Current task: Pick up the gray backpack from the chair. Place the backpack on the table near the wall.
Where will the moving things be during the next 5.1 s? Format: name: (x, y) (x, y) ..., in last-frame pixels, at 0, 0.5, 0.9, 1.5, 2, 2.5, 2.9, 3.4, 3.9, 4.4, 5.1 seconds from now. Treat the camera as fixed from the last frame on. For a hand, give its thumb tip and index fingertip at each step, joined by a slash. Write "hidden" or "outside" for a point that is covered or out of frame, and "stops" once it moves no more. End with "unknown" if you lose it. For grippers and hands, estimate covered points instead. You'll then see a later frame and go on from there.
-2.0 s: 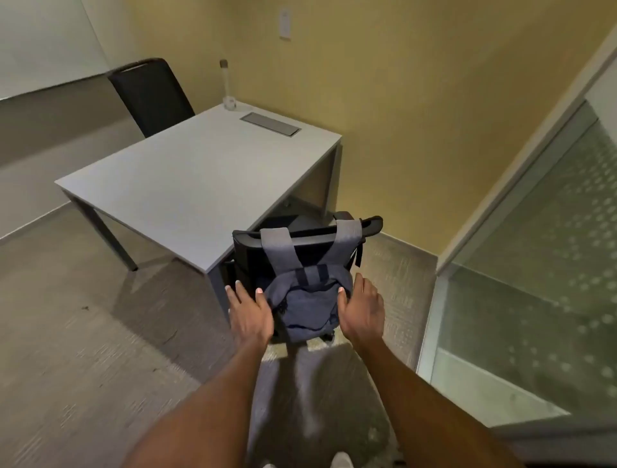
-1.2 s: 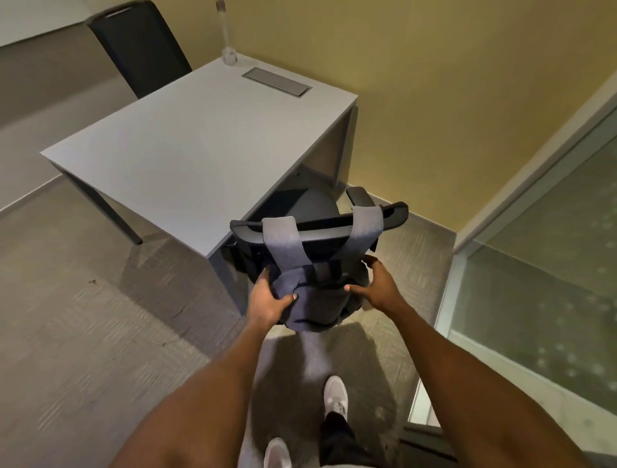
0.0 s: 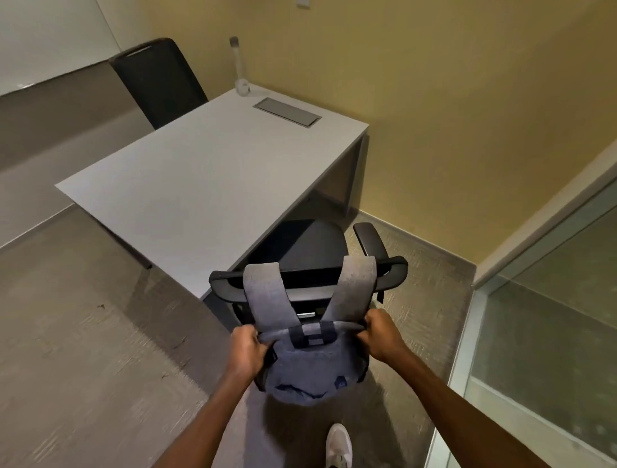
gray backpack: (312, 357) (313, 364) (319, 353) (327, 374) (295, 394) (273, 398) (243, 431) outside outside (503, 378) (533, 158)
left hand: (269, 339)/(266, 348) (280, 329)/(279, 339) (280, 320)/(273, 329) (295, 342)/(304, 342) (282, 351)/(273, 369) (264, 349)/(261, 363) (236, 384)/(224, 412) (223, 436)/(221, 453) (335, 429)/(321, 444) (479, 319)/(482, 317) (519, 108)/(514, 102)
right hand: (357, 333)/(363, 335) (359, 309)/(351, 301) (378, 255)/(366, 248) (404, 322)/(393, 319) (349, 283)/(341, 282) (261, 280)/(258, 269) (213, 314)/(211, 309) (293, 365)/(286, 360) (424, 456)/(426, 421) (577, 342)/(569, 322) (591, 125)/(586, 112)

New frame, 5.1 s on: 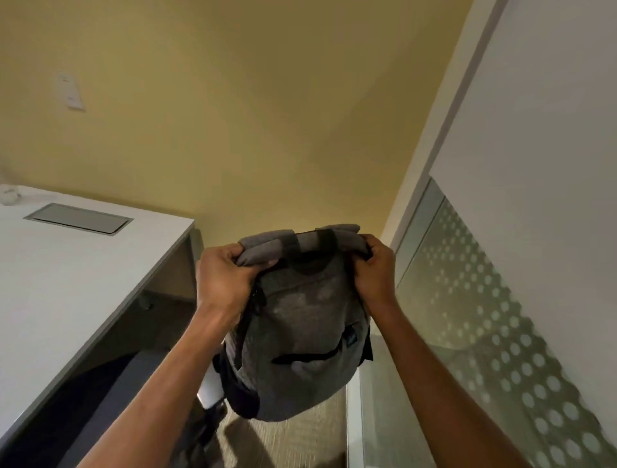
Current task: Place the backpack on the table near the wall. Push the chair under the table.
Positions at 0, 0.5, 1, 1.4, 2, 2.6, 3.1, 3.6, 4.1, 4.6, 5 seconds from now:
gray backpack: (297, 326) (248, 266) (192, 222) (149, 200) (147, 197) (152, 192) (153, 185) stops
left hand: (275, 260)/(270, 251) (205, 212)/(208, 216) (144, 167)/(148, 167) (115, 138)/(120, 139) (126, 150)/(113, 143) (175, 199)/(153, 193) (177, 192)/(155, 187) (188, 216)/(163, 209) (220, 280)/(197, 271) (201, 329)/(179, 309) (85, 419)/(64, 373)
right hand: (355, 257)/(348, 245) (284, 215)/(275, 208) (217, 169)/(217, 167) (180, 156)/(182, 153) (165, 155)/(167, 151) (175, 146)/(183, 145) (185, 157)/(191, 144) (217, 201)/(223, 185) (248, 255)/(252, 238) (229, 302)/(230, 277) (101, 397)/(126, 345)

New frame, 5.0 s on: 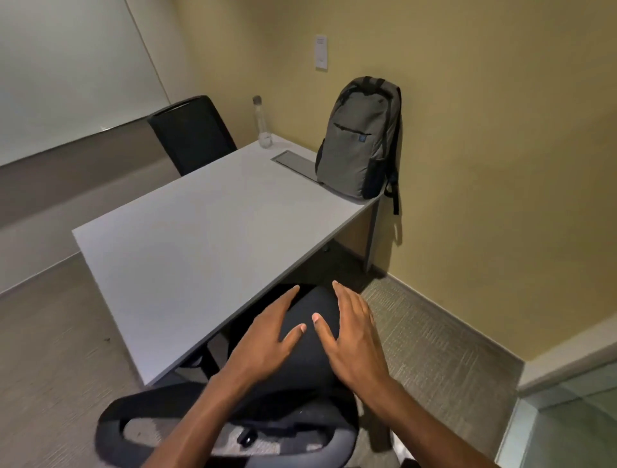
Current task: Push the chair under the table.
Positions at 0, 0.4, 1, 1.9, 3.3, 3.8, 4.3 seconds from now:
black office chair: (284, 391) (284, 391) (284, 391) (284, 391) (317, 291) (312, 281) (311, 277)
left hand: (304, 323)/(295, 283) (206, 403)/(204, 351) (209, 418)/(207, 424) (281, 366)/(271, 386) (297, 245)/(300, 270) (297, 231)/(300, 253) (296, 230)/(298, 253)
right hand: (318, 314)/(337, 280) (224, 415)/(257, 364) (235, 432)/(260, 415) (314, 359)/(319, 352) (334, 217)/(333, 221) (331, 205)/(331, 210) (334, 202)/(335, 210)

